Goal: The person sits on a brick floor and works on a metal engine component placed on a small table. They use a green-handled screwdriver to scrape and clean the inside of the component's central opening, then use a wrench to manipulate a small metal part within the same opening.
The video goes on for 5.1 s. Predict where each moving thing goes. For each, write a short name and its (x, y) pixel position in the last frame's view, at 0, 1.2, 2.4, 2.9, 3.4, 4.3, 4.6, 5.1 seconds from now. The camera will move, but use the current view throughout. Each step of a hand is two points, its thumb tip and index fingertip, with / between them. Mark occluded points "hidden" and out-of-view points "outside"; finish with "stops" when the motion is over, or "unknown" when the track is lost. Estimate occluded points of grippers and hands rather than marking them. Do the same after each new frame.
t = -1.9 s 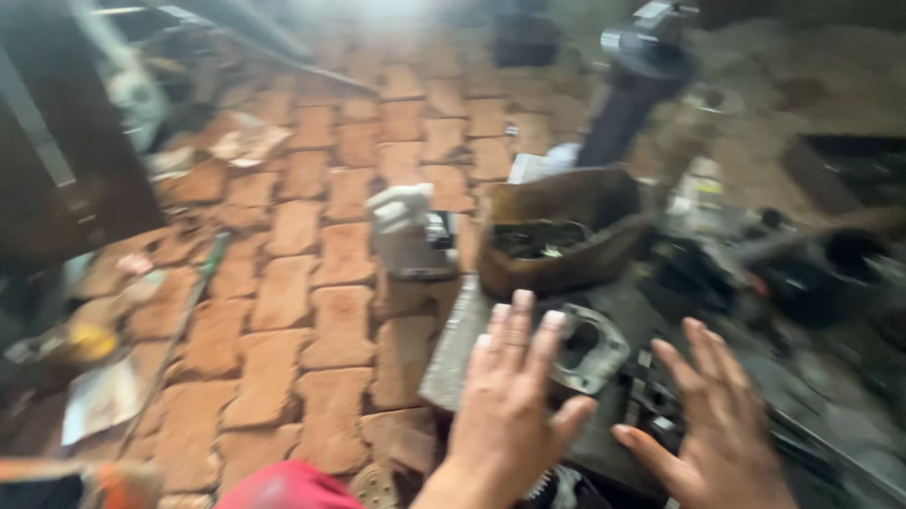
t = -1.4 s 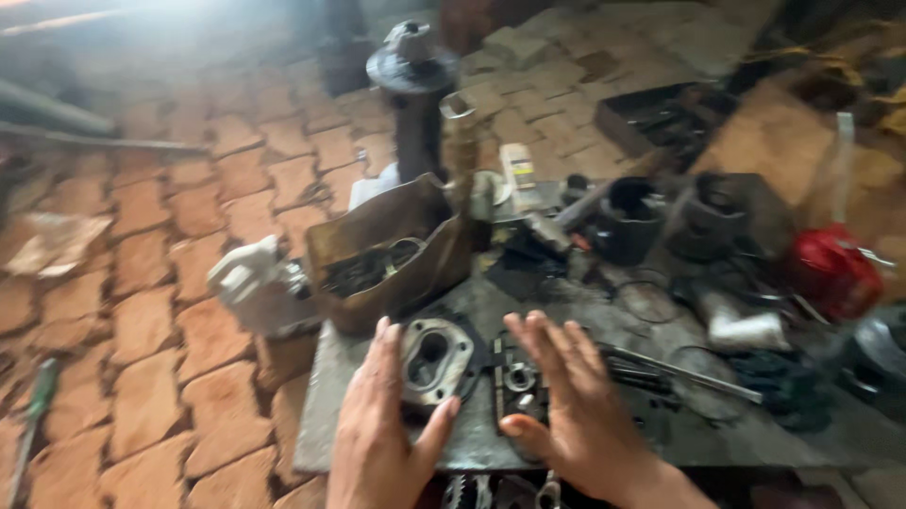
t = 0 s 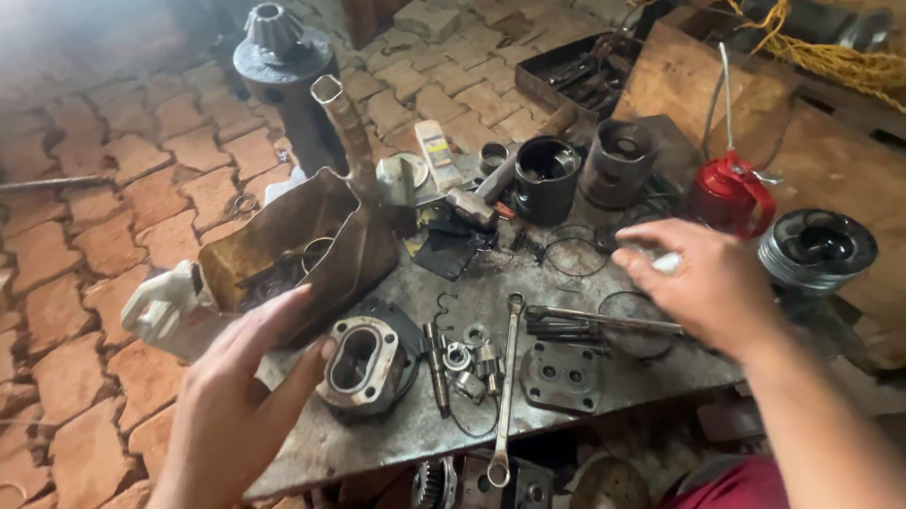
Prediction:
small metal bushing: (471, 386) (471, 386) (470, 370) (475, 305) (473, 303) stops
small metal bushing: (457, 356) (457, 356) (457, 356) (457, 356) (456, 343) (471, 351) (489, 287) (476, 286)
left hand: (329, 350)/(305, 287) (341, 382)/(322, 332) stops
right hand: (620, 256)/(627, 233) (505, 391)/(489, 325) (482, 385)/(490, 345) (488, 326)/(499, 299) (471, 362)/(470, 336) (485, 371)/(481, 349) (491, 316)/(491, 294) (500, 290)/(502, 267)

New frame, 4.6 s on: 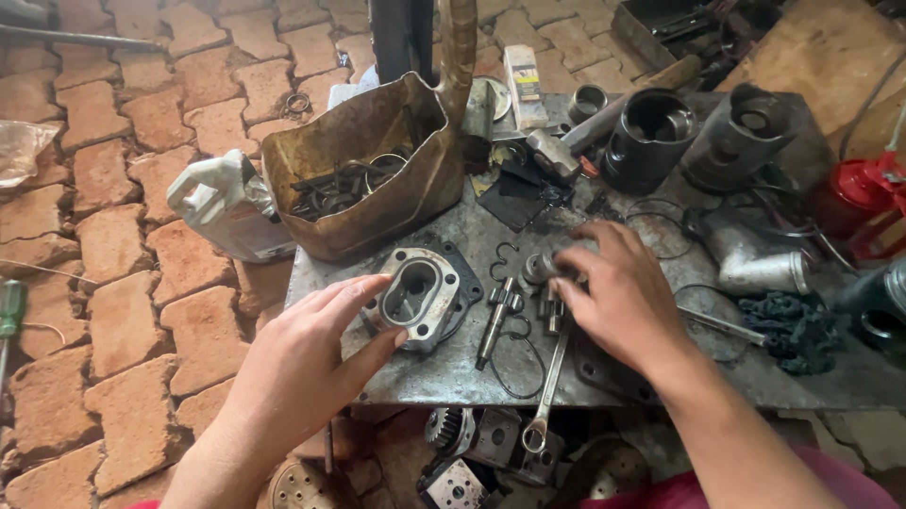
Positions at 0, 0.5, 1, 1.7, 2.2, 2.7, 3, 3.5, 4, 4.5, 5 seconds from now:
black rubber O-ring: (517, 366) (517, 366) (517, 366) (524, 333) (529, 312) (531, 264) (528, 266) (543, 258) stops
small metal bushing: (535, 269) (535, 269) (535, 269) (535, 269) (535, 269) (535, 269) (535, 269) (535, 269) (535, 269) (535, 269) (534, 241)
small metal bushing: (561, 262) (549, 258) (549, 258) (549, 258) (549, 258) (549, 258) (549, 258) (549, 258) (569, 215) (568, 243) (564, 250)
right hand: (552, 291)/(557, 267) (572, 267)/(579, 242) (529, 368)/(539, 345) (547, 318)/(563, 315) (528, 314)/(538, 308) (541, 280)/(545, 279) (545, 281)/(550, 272) (628, 261)/(637, 257) (570, 236)/(574, 216) (562, 259)/(568, 246) (534, 238)/(539, 214)

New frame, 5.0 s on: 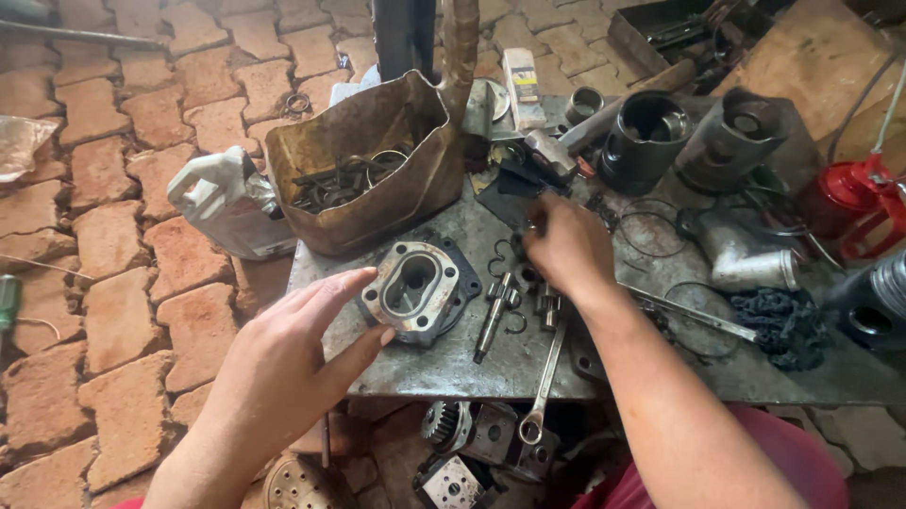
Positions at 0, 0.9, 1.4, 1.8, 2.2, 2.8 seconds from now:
dark green rag: (786, 327) (786, 327) (786, 327) (786, 327) (823, 321) (624, 330)
left hand: (385, 335)/(369, 266) (390, 356)/(372, 272) (415, 369)/(407, 287) (426, 387)/(429, 310) (434, 381)/(437, 311) (433, 387)/(433, 318)
right hand: (530, 235)/(535, 212) (635, 296)/(657, 238) (758, 326)/(779, 284) (823, 344)/(846, 327) (834, 314)/(851, 308) (615, 346)/(624, 317)

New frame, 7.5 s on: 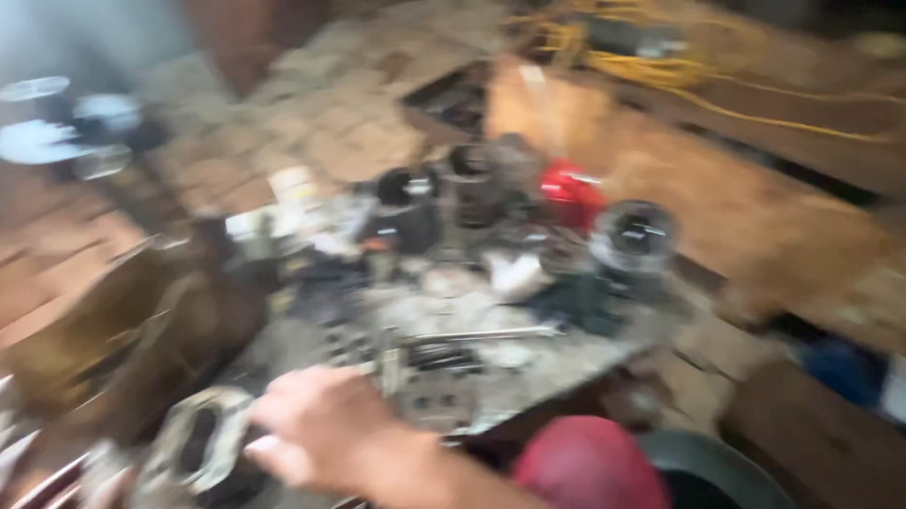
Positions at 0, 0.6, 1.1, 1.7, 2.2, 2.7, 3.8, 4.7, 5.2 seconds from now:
right hand: (256, 455)/(265, 428) (283, 444)/(273, 398) (297, 441)/(277, 386) (302, 473)/(261, 414) (302, 481)/(261, 422) stops

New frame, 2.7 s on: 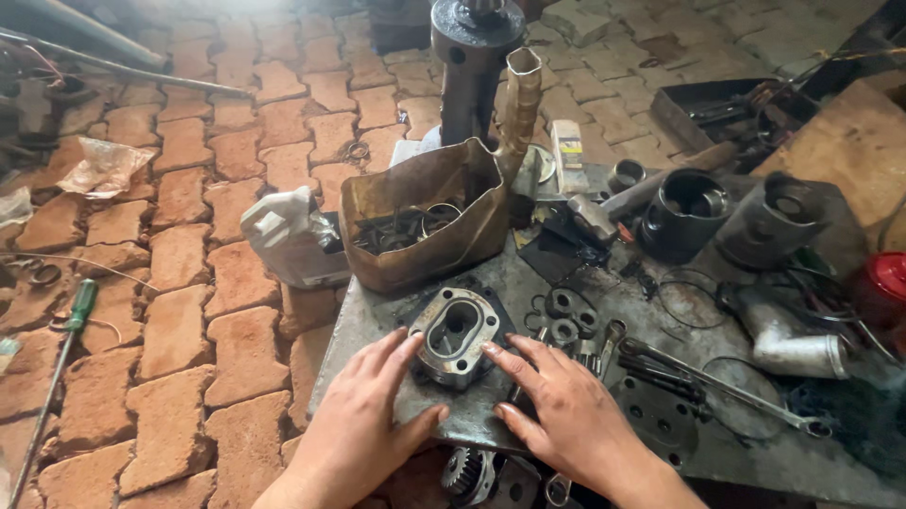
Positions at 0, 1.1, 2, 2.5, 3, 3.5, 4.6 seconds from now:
left hand: (439, 413)/(414, 330) (436, 409)/(423, 353) (427, 399)/(418, 327) (461, 379)/(415, 320) (482, 346)/(440, 296) (498, 348)/(476, 301) (443, 364)/(435, 362)

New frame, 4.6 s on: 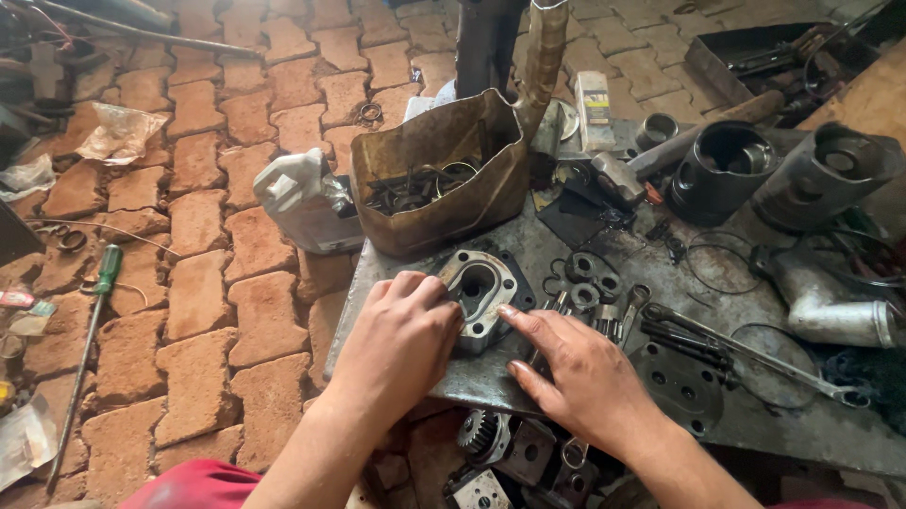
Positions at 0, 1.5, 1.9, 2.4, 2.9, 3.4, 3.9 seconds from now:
left hand: (459, 324)/(450, 322) (467, 335)/(468, 323) (454, 333)/(461, 321) (454, 320)/(457, 314) (448, 318)/(449, 315) (450, 337)/(453, 322) (447, 343)/(449, 324)
right hand: (513, 369)/(505, 304) (513, 377)/(506, 307) (513, 377)/(506, 308) (515, 373)/(508, 309) (717, 254)/(733, 230) (618, 338)/(625, 304) (593, 352)/(599, 315)

